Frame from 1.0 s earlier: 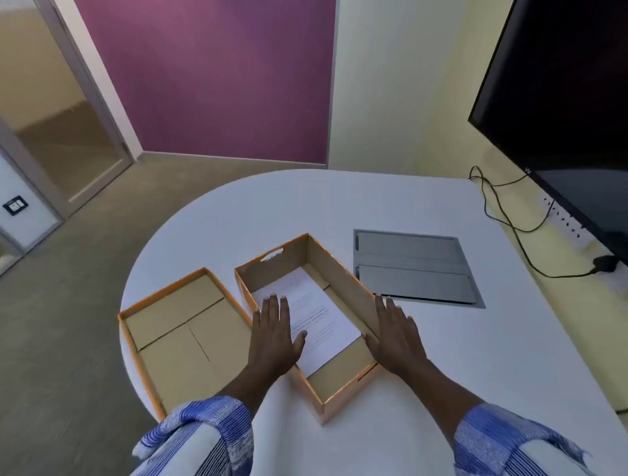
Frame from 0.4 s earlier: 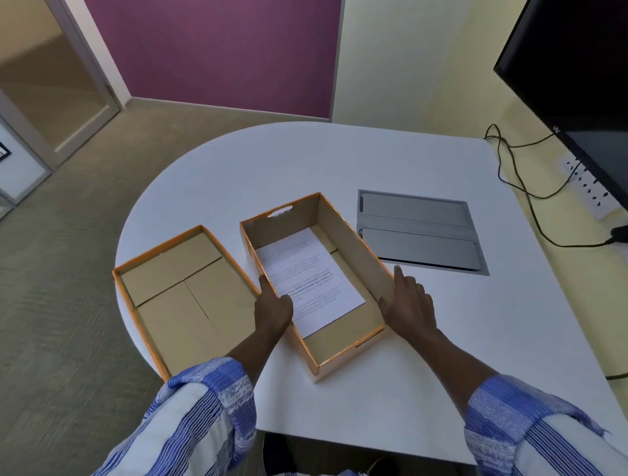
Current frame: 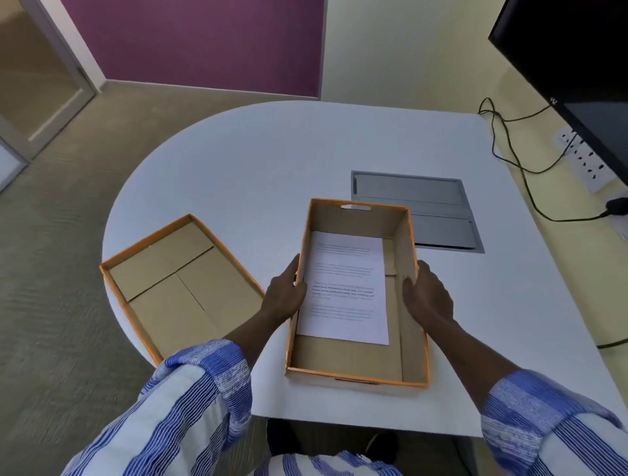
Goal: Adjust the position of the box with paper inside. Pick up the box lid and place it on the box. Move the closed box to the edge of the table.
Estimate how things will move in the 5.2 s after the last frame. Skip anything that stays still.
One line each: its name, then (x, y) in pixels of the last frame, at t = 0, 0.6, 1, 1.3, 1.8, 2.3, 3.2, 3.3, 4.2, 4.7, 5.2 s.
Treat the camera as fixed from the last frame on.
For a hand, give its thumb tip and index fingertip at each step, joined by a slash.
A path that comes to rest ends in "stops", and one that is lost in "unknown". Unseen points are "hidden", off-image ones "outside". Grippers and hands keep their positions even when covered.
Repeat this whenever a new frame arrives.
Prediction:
orange cardboard box with paper inside: (357, 294) (370, 304) (365, 311) stops
orange box lid: (182, 290) (182, 290) (181, 291) (176, 294) (175, 279) (234, 185) (422, 189) (419, 207) (374, 287) (376, 314) (387, 336)
left hand: (300, 283)/(300, 251) (306, 274)/(295, 268) (254, 320)/(244, 321) (250, 331)/(253, 329) (253, 300)/(246, 300) (251, 160)/(251, 199) (366, 168)/(381, 166) (349, 198)/(364, 205) (319, 284)/(308, 292) (326, 327)/(302, 320) (328, 377)/(306, 376)
right hand: (406, 279)/(420, 264) (410, 292)/(438, 271) (304, 274)/(316, 255) (271, 280)/(279, 261) (254, 258)/(255, 267) (305, 189)/(303, 178) (461, 222)/(448, 236) (463, 239)/(454, 250) (427, 314)/(432, 319) (428, 347)/(437, 344) (421, 398)/(436, 389)

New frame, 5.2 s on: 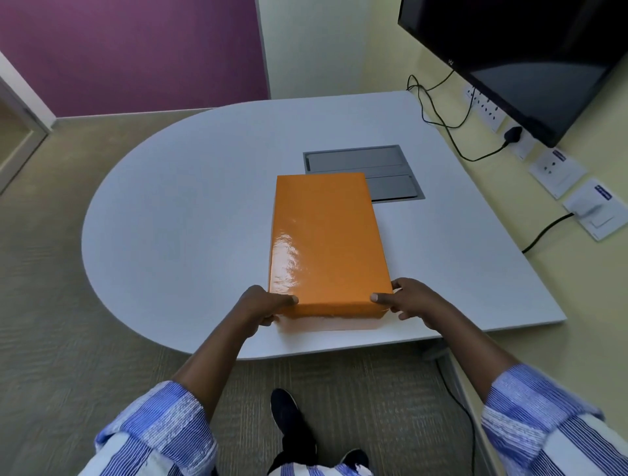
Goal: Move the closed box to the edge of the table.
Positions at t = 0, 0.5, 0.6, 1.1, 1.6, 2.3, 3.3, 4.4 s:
orange cardboard box with paper inside: (332, 320) (332, 320) (332, 320) (332, 320) hidden hidden hidden (458, 284)
orange box lid: (328, 242) (328, 243) (329, 243) (327, 243) (328, 245) (328, 243) (444, 225) (511, 222)
left hand: (295, 297)/(279, 304) (294, 303)/(279, 309) (293, 302)/(281, 310) (313, 249)/(283, 218) (310, 209)/(290, 194) (278, 214)/(299, 221) (393, 203)/(405, 212) (447, 206)/(447, 215)
right hand: (370, 295)/(384, 291) (373, 299)/(390, 298) (373, 295)/(387, 293) (341, 244)/(363, 216) (334, 208)/(358, 190) (366, 211)/(361, 226) (449, 197)/(464, 184) (471, 220)/(480, 199)

